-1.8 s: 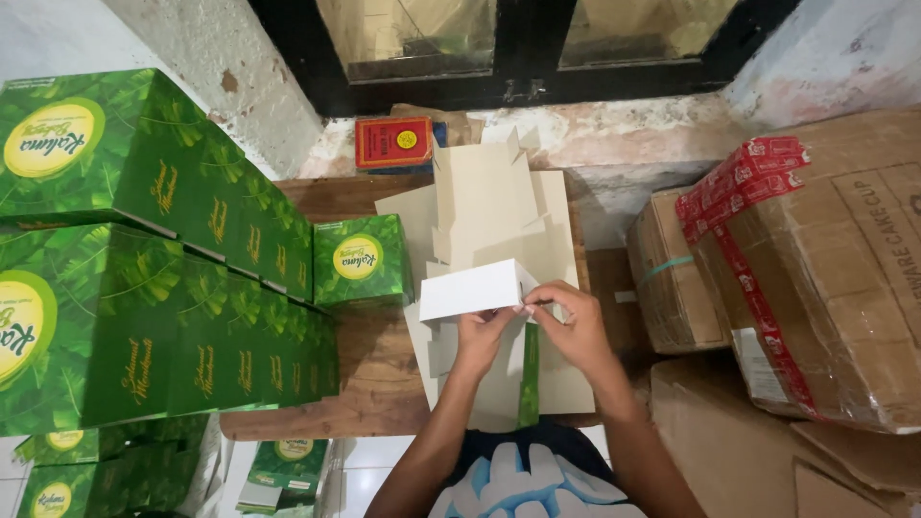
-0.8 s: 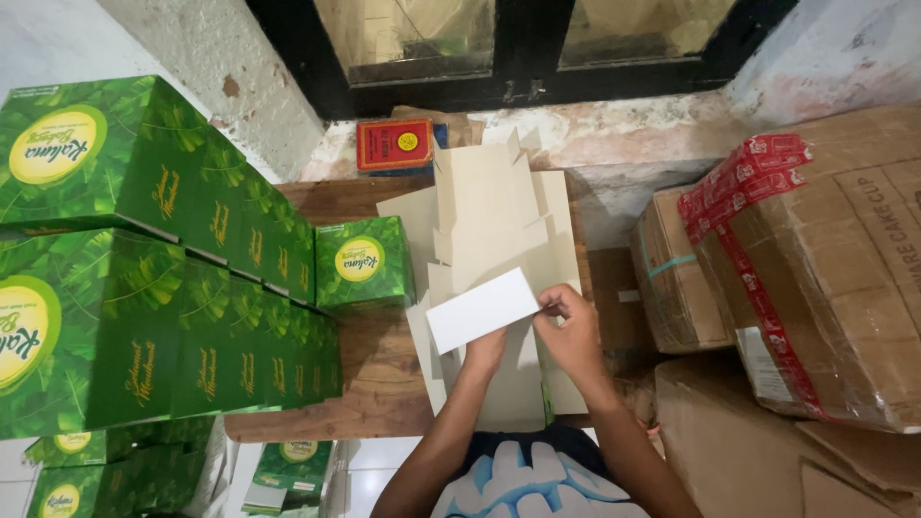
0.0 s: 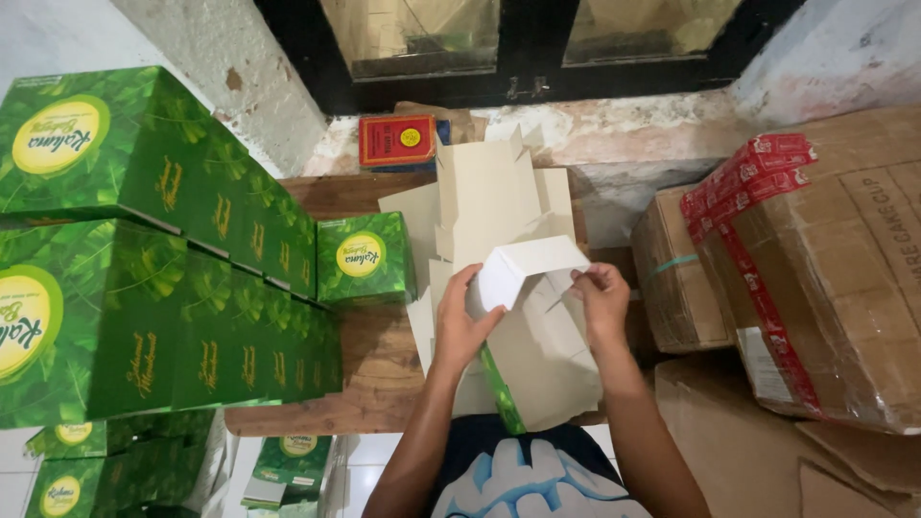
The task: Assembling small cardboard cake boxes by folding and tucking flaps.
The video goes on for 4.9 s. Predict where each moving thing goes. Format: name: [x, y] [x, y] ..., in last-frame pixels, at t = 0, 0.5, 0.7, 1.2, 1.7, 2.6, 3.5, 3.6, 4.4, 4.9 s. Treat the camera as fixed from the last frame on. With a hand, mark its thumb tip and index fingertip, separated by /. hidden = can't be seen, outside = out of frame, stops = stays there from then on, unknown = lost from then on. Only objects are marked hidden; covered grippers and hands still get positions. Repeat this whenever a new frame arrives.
green printed cardboard cake box: [535, 331] [523, 332] [520, 332] [514, 331] [510, 333] [516, 330] stops
left hand: [503, 310]/[480, 266] [498, 310]/[511, 276] [490, 310]/[506, 277] [509, 298]/[502, 294] [507, 297]/[501, 294] [509, 291]/[511, 283] [511, 283]/[513, 279] [512, 283]/[513, 278] [510, 301]/[508, 282] [509, 298]/[516, 282]
right hand: [573, 274]/[582, 270] [522, 291]/[518, 290] [521, 295]/[519, 295] [510, 300]/[517, 297] [505, 304]/[508, 300] [523, 288]/[520, 292] [522, 289]/[519, 293] [519, 287]/[516, 290] [517, 295]/[518, 274] [519, 291]/[519, 272]

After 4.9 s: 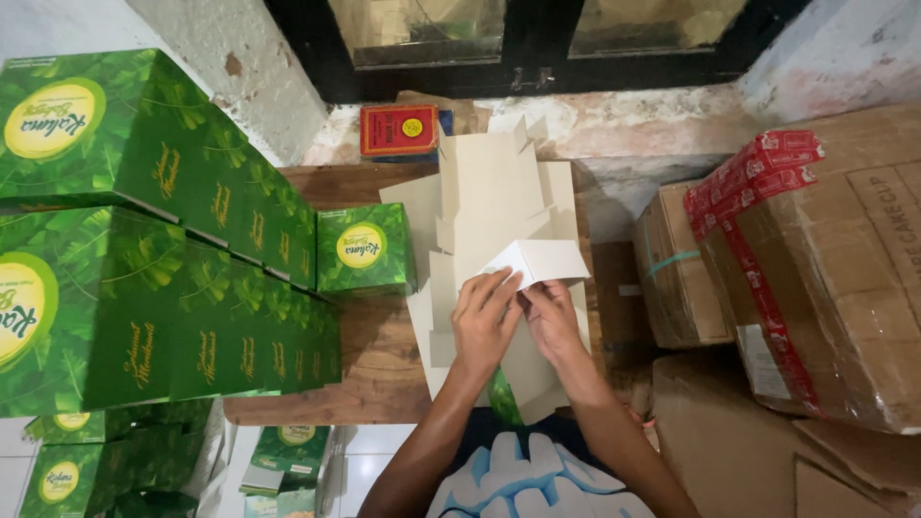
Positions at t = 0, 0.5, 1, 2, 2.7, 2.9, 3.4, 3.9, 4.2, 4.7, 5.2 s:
green printed cardboard cake box: [527, 322] [526, 323] [528, 310] [524, 310] [502, 303] [504, 301] [510, 308] [510, 309] [511, 308] [518, 304] [519, 309]
left hand: [514, 291]/[521, 275] [518, 291]/[525, 275] [503, 298]/[494, 253] [483, 280]/[487, 270] [449, 255]/[448, 251] [475, 282]/[475, 266] [475, 289]/[477, 274] [476, 288]/[478, 275] [478, 284]/[480, 273] [488, 285]/[490, 274] [495, 291]/[493, 274]
right hand: [523, 285]/[523, 265] [522, 280]/[524, 269] [528, 260]/[536, 263] [472, 320]/[478, 295] [493, 297]/[491, 300] [500, 285]/[498, 282] [500, 280]/[503, 281] [502, 278]/[506, 277] [505, 276]/[506, 273] [511, 271]/[514, 270] [518, 269]/[522, 277]

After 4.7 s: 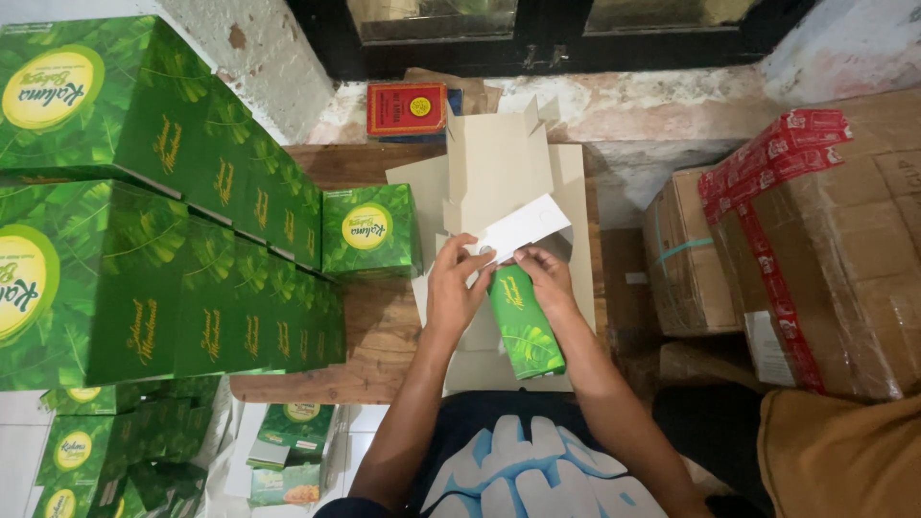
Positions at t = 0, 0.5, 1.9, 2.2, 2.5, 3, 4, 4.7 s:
left hand: [492, 269]/[494, 257] [498, 274]/[496, 257] [506, 291]/[503, 262] [510, 294]/[500, 264] [506, 292]/[468, 256] [453, 275]/[453, 265] [485, 321]/[458, 287] [481, 293]/[468, 310]
right hand: [515, 255]/[518, 254] [522, 253]/[526, 262] [509, 275]/[513, 269] [516, 275]/[512, 273] [496, 259]/[484, 265] [560, 283]/[542, 269] [552, 326]/[570, 283] [544, 292]/[557, 285]

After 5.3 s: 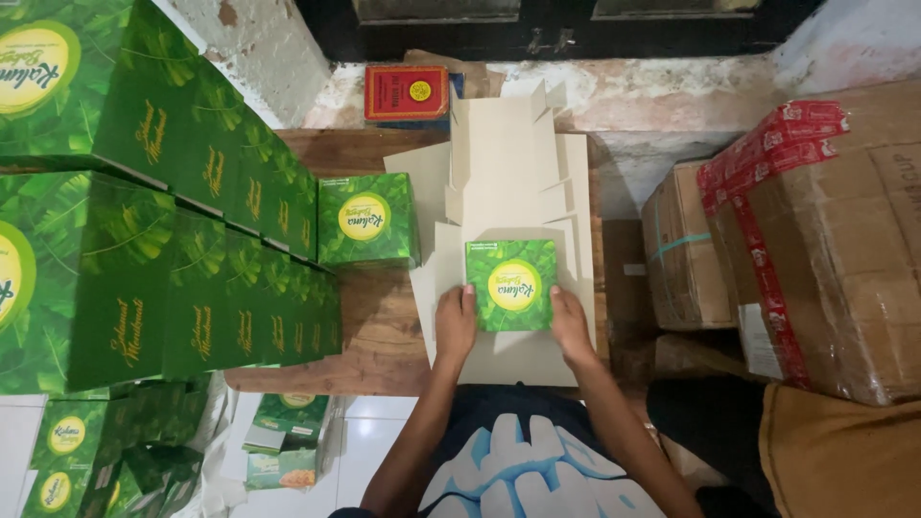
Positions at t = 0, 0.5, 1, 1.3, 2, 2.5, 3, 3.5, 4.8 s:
green printed cardboard cake box: [511, 285] [527, 296] [505, 297] [438, 302] [337, 159] [334, 146] [312, 194] stops
flat die-cut cake box blank: [507, 210] [507, 210] [507, 210] [507, 210] [507, 210] [507, 210] [507, 210] [522, 221] [472, 240]
left hand: [470, 286]/[470, 295] [460, 289]/[455, 262] [449, 301]/[442, 277] [420, 287]/[417, 265] [398, 236]/[419, 248] [403, 238]/[438, 252] [465, 280]/[462, 284] [467, 288]/[462, 284] [460, 325]/[448, 289]
right hand: [560, 289]/[544, 303] [568, 291]/[573, 260] [561, 297]/[560, 264] [534, 272]/[537, 239] [486, 187]/[491, 167] [490, 187]/[496, 166] [580, 254]/[582, 243] [573, 279]/[583, 278] [568, 301]/[566, 280]

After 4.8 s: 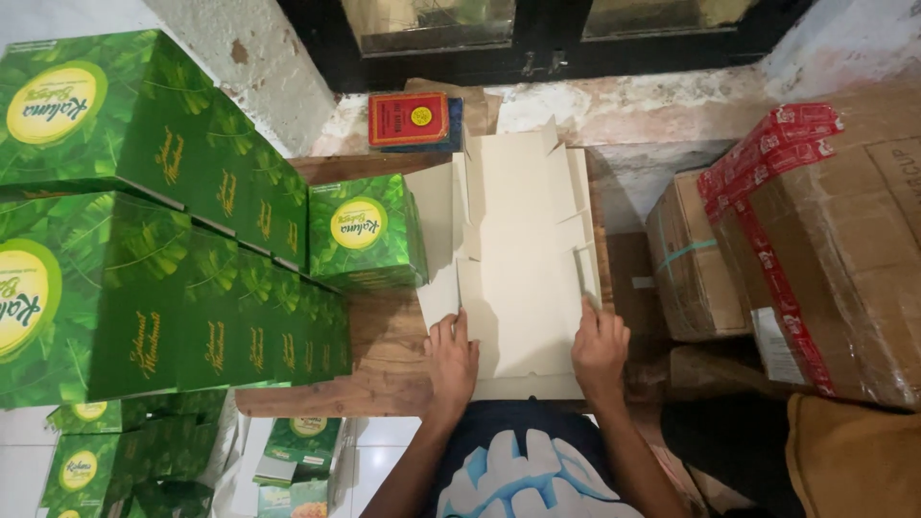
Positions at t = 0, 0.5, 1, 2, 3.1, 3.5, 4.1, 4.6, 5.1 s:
flat die-cut cake box blank: [524, 256] [519, 263] [527, 256] [540, 250] [551, 248] [548, 258] [538, 254] [534, 253] [532, 274]
left hand: [478, 346]/[465, 311] [493, 339]/[483, 314] [465, 317]/[470, 320] [494, 339]/[495, 314] [505, 314]/[494, 282] [481, 326]/[491, 316] [509, 334]/[495, 301] [504, 344]/[484, 305] [486, 360]/[464, 328]
right hand: [583, 318]/[580, 298] [565, 322]/[566, 323] [572, 310]/[576, 309] [619, 301]/[613, 301] [628, 303]/[622, 298] [603, 326]/[602, 318] [554, 329]/[567, 299] [557, 325]/[571, 301] [581, 347]/[611, 333]

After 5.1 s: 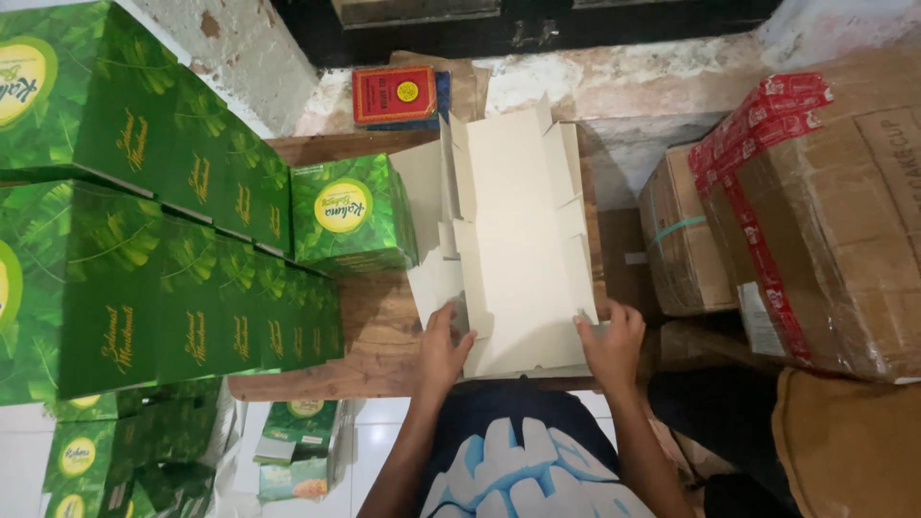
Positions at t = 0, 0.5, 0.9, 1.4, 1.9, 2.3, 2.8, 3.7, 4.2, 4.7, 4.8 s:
flat die-cut cake box blank: [520, 242] [517, 248] [503, 241] stops
left hand: [478, 336]/[455, 305] [475, 347]/[451, 313] [559, 370]/[555, 332] [529, 336]/[531, 345] [530, 321]/[528, 324] [543, 314]/[535, 313] stops
right hand: [573, 321]/[603, 306] [583, 322]/[591, 332] [565, 315]/[565, 318] [572, 305]/[567, 308] [547, 317]/[546, 316] [543, 317]/[543, 321] [543, 316]/[545, 316] [544, 309]/[548, 315] [545, 313]/[551, 320] stops

